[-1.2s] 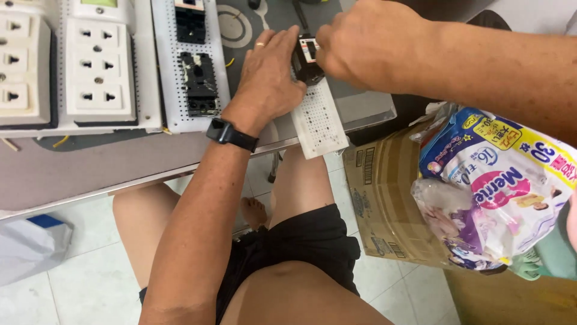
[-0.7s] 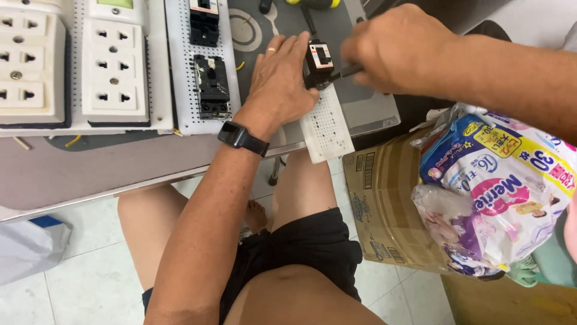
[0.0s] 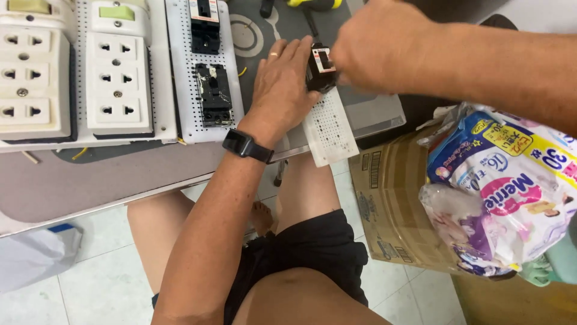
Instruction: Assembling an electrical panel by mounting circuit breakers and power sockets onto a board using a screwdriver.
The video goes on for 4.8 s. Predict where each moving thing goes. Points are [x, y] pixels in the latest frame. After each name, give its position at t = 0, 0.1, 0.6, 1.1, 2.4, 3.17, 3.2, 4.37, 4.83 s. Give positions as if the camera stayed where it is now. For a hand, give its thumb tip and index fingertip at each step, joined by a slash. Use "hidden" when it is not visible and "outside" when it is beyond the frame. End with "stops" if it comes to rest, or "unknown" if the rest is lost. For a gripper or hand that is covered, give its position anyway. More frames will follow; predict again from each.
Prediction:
right hand: [347, 72]/[374, 70] [337, 76]/[376, 75] [338, 79]/[374, 81] [351, 78]/[377, 84] [341, 75]/[357, 67] [339, 70]/[361, 71] [340, 71]/[363, 75] [370, 52]/[373, 75] [374, 59]/[376, 68]

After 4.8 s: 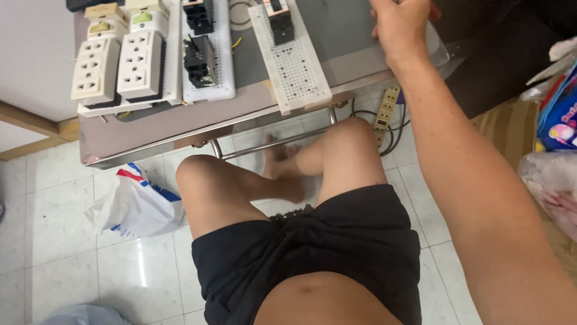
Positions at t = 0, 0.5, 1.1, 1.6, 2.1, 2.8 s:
small black and clear screwdriver: hidden outside [356, 2] [382, 16] [370, 11] [389, 26]
white perforated board with two breakers: [206, 42] [206, 42] [206, 42] [206, 42] [228, 59] [221, 47]
right hand: outside/[378, 2] outside [368, 13]/outside [396, 25]/[395, 16] [387, 20]/[388, 8] [403, 31]/[404, 25]

